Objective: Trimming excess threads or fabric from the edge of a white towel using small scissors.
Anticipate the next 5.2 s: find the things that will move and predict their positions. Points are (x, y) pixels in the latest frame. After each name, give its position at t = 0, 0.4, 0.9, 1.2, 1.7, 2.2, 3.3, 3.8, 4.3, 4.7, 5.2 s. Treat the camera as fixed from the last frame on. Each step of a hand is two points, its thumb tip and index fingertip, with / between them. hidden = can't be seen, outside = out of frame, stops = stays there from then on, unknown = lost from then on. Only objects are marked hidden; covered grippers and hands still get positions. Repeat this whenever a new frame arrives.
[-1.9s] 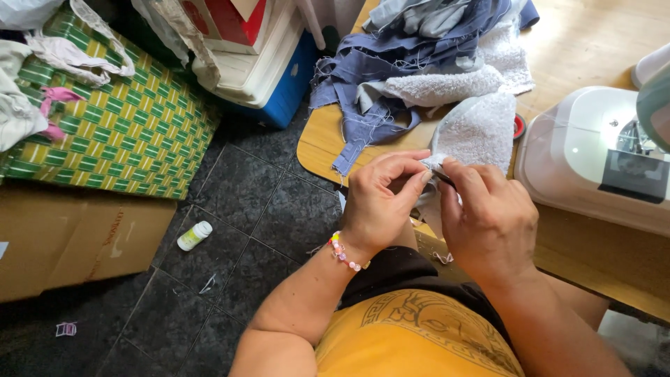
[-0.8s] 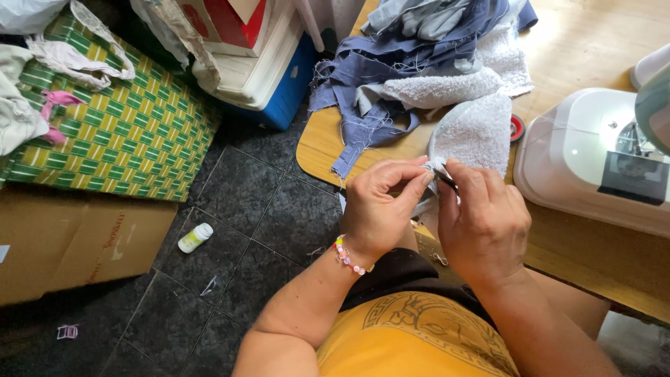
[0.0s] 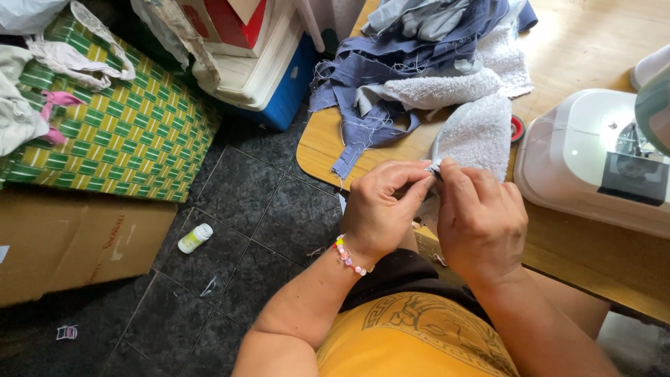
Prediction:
white terry towel: (473, 136) (474, 136) (470, 132) (470, 135) (476, 138) (479, 137) (474, 138) (481, 134) (487, 126) stops
small black thread scissors: (438, 175) (450, 177) (464, 179) (468, 183) (474, 193) (478, 191) (480, 173) (451, 174) (455, 167) (456, 165) (472, 170)
left hand: (428, 176)/(432, 174) (430, 178)/(434, 178) (421, 177)/(422, 181) (427, 176)/(425, 173) (433, 179)/(425, 177) (434, 176)/(430, 176) (430, 175)/(432, 178) (434, 169)/(433, 170) (440, 159)/(440, 160) (441, 160)/(443, 162) (445, 164)/(447, 166)
right hand: (443, 175)/(443, 163) (452, 176)/(441, 168) (446, 176)/(453, 172) (448, 176)/(452, 174) (448, 177)/(452, 177) (451, 177)/(454, 175) (463, 173)/(490, 133) (449, 171)/(446, 154) (455, 168)/(455, 150) (459, 166)/(455, 147) (467, 168)/(452, 157)

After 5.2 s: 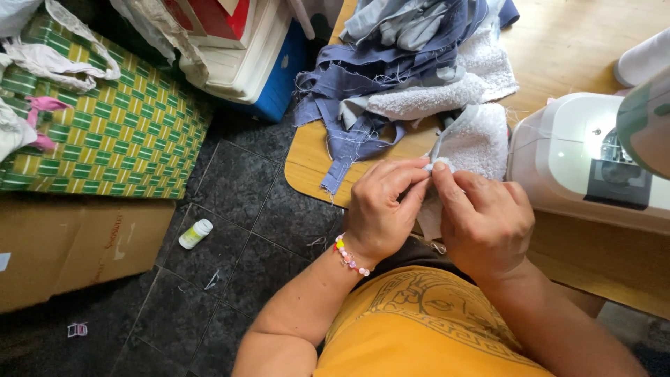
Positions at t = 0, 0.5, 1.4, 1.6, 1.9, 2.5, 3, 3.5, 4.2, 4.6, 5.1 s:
white terry towel: (473, 141) (473, 137) (466, 152) (464, 158) (479, 136) (463, 137) (463, 134) (465, 132) (470, 133) (460, 135) (455, 134)
small black thread scissors: (455, 181) (471, 186) (456, 211) (439, 224) (481, 212) (479, 202) (475, 201) (471, 202) (485, 193) (474, 187) (457, 182)
left hand: (428, 175)/(430, 177) (432, 181)/(432, 183) (429, 173)/(413, 160) (433, 163)/(420, 174) (438, 140)/(445, 121) (436, 191)/(436, 180) (429, 190)/(424, 185) (432, 189)/(436, 191) (450, 189)/(443, 196) (444, 179)/(436, 183) (441, 178)/(435, 182)
right hand: (449, 181)/(435, 168) (439, 177)/(457, 158) (437, 195)/(439, 195) (440, 208)/(433, 204) (464, 189)/(465, 187) (447, 187)/(449, 186) (444, 186)/(447, 187) (444, 186)/(446, 179) (457, 186)/(453, 179) (472, 190)/(479, 158) (460, 185)/(465, 159)

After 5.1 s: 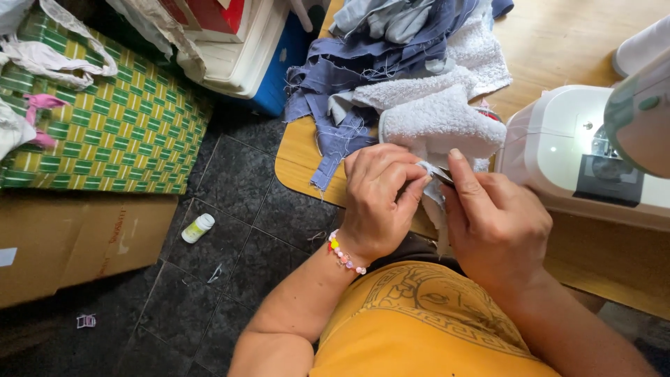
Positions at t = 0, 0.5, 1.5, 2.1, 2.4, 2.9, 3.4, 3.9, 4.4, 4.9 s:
small black thread scissors: (445, 178) (443, 178) (436, 173) (434, 175) (466, 184) (470, 188) (455, 199) (467, 180) (442, 177) (442, 175)
right hand: (448, 180)/(452, 154) (444, 179)/(451, 154) (446, 179)/(444, 152) (445, 182)/(440, 160) (445, 182)/(456, 160) (441, 174)/(444, 180) (438, 182)/(438, 177) (440, 181)/(466, 148) (444, 182)/(450, 154) (445, 180)/(451, 153)

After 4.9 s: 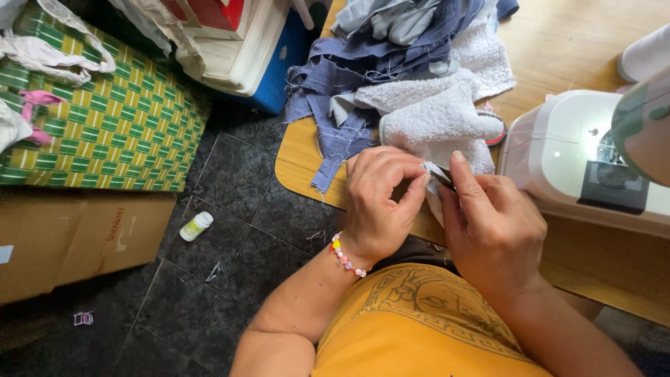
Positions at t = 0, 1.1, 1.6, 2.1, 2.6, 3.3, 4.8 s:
small black thread scissors: (445, 179) (473, 183) (471, 185) (443, 204) (468, 187) (443, 181) (465, 184)
left hand: (424, 173)/(422, 180) (429, 180)/(428, 184) (429, 182)/(423, 179) (428, 183)/(422, 182) (432, 185)/(430, 191) (423, 177)/(423, 180) (425, 181)/(426, 183)
right hand: (447, 184)/(455, 157) (447, 181)/(449, 171) (449, 174)/(450, 176) (445, 191)/(440, 185) (453, 179)/(452, 177) (454, 186)/(450, 165) (438, 188)/(452, 172)

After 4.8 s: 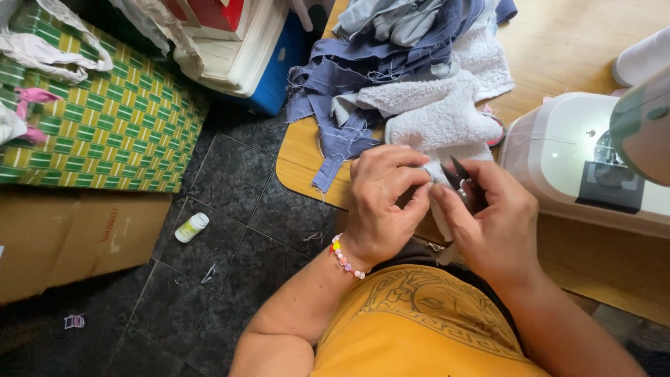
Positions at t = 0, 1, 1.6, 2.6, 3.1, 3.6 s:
small black thread scissors: (465, 184) (471, 187) (449, 182) (443, 174) (476, 180) (465, 198)
right hand: (438, 188)/(452, 172) (446, 178)/(447, 178) (453, 186)/(461, 168) (451, 179)/(453, 167) (447, 176)/(449, 178) (441, 184)/(445, 183)

